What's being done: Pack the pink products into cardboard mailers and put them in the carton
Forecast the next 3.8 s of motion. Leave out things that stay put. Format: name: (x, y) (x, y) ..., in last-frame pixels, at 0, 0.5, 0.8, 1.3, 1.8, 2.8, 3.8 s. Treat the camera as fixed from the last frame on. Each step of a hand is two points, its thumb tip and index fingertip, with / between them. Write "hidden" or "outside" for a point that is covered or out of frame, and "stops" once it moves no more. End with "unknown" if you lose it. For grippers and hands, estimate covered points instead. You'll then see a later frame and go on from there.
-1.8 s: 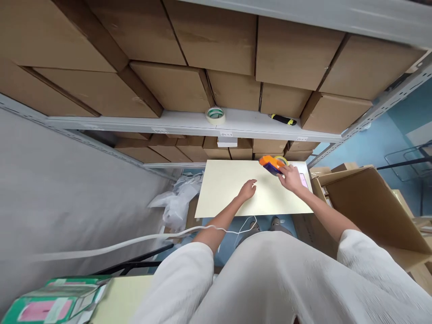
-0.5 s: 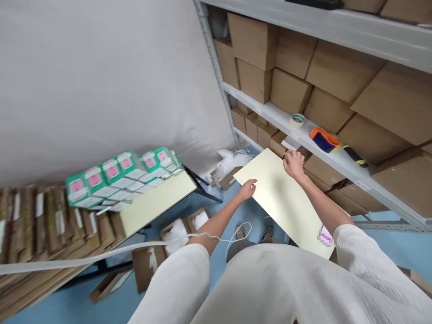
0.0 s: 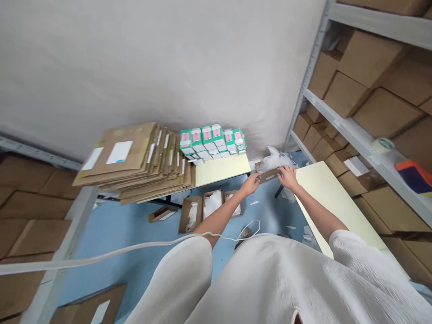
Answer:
small green product box: (217, 135) (217, 135) (217, 135) (217, 135) (217, 134) (223, 133) (310, 177)
left hand: (258, 180)/(262, 175) (230, 175)/(234, 169) (226, 162)/(229, 156) (214, 146)/(214, 140) (216, 144)/(216, 138) (224, 141)/(221, 136) unknown
right hand: (279, 174)/(277, 170) (247, 166)/(246, 163) (239, 153)/(238, 151) (218, 138)/(220, 138) (222, 138)/(222, 135) (224, 137)/(229, 134) (306, 184)/(314, 187)

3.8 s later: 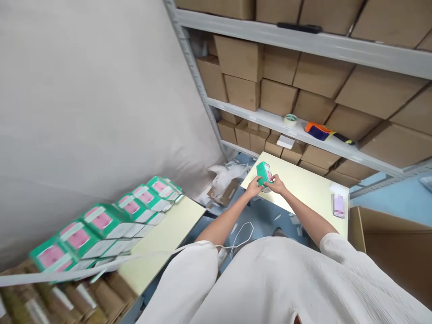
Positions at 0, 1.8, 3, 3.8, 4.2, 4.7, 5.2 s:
small green product box: (264, 174) (285, 170) (281, 168) stops
right hand: (265, 183)/(272, 180) (286, 173)/(287, 163) (285, 171)/(285, 163) (283, 172)/(282, 167) (283, 171)/(281, 167) (289, 159)/(289, 157) (281, 168)/(284, 163)

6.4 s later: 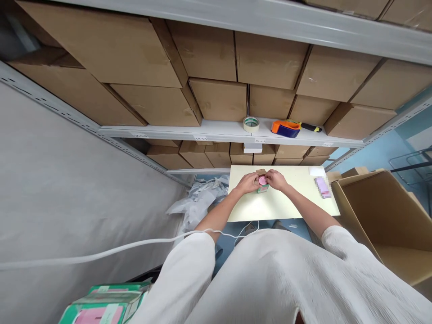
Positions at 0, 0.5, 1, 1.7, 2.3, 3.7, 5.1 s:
pink cylindrical bottle: (262, 180) (262, 179) (261, 180) (264, 174) (268, 164) (269, 167) (271, 173)
left hand: (261, 186)/(258, 183) (260, 187)/(259, 184) (260, 188)/(259, 184) (261, 186)/(260, 172) (267, 177)/(263, 164) (271, 177)/(268, 168) (274, 176)/(272, 173)
right hand: (268, 178)/(265, 178) (263, 180)/(265, 179) (261, 180)/(262, 180) (263, 175)/(266, 167) (275, 154)/(278, 145) (266, 161)/(270, 159) (270, 166)/(275, 163)

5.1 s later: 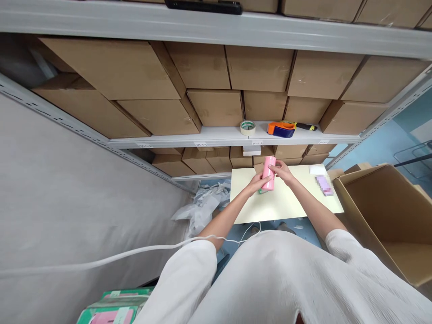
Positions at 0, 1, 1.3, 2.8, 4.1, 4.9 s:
pink cylindrical bottle: (269, 173) (289, 177) (297, 177) (302, 174) (278, 158) (268, 166)
left hand: (272, 176)/(271, 173) (291, 170)/(290, 176) (298, 169)/(297, 177) (302, 182)/(299, 171) (262, 173)/(261, 165) (255, 180)/(254, 175)
right hand: (268, 165)/(273, 163) (293, 171)/(294, 173) (301, 172)/(301, 173) (301, 177)/(303, 168) (275, 163)/(278, 152) (268, 170)/(268, 159)

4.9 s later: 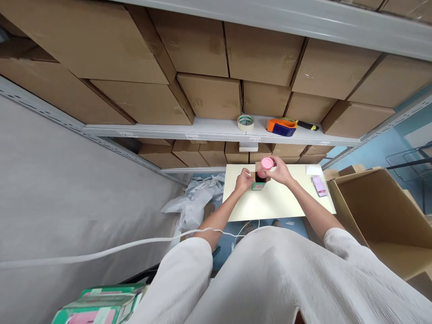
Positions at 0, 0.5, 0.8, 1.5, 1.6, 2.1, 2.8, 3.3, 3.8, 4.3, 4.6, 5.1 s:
pink cylindrical bottle: (265, 167) (262, 170) (263, 171) (259, 178) (259, 178) hidden hidden hidden hidden hidden hidden hidden
left hand: (250, 180)/(250, 174) (249, 179)/(249, 174) (249, 179)/(249, 175) (251, 180)/(250, 174) (252, 179)/(250, 174) (255, 178)/(252, 173) (253, 178)/(255, 174) (257, 183)/(257, 176) (256, 183)/(257, 176) (257, 183)/(257, 176) (257, 183)/(258, 177) (260, 186)/(260, 179)
right hand: (265, 171)/(266, 160) (262, 175)/(260, 162) (264, 177)/(260, 164) (261, 183)/(260, 172) (262, 180)/(262, 169) (266, 177)/(265, 169) (268, 178)/(265, 173) (264, 182)/(263, 176) (265, 182)/(263, 176) (263, 182)/(263, 178) (264, 180)/(263, 178) (266, 185)/(262, 178)

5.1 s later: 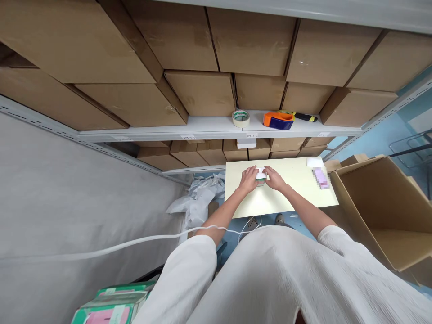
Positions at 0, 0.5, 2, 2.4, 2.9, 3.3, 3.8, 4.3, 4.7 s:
orange and blue tape dispenser: (279, 121) (279, 121) (279, 121) (277, 121) (278, 123) (294, 157) (312, 185) (314, 187) (317, 188)
small green product box: (261, 177) (255, 176) (233, 166) stops
left hand: (260, 182)/(260, 174) (249, 179)/(254, 172) (234, 171)/(237, 164) (254, 178)/(258, 172) (265, 179)/(269, 174) (272, 183)/(277, 179) (289, 191)/(292, 187) (296, 198)/(298, 194) (296, 204)/(299, 200)
right hand: (266, 180)/(262, 174) (260, 178)/(256, 172) (242, 166)/(239, 159) (279, 135)/(280, 122) (284, 129)/(282, 123) (294, 166)/(295, 160) (310, 191)/(310, 188) (311, 194)/(311, 191) (315, 197)/(313, 196)

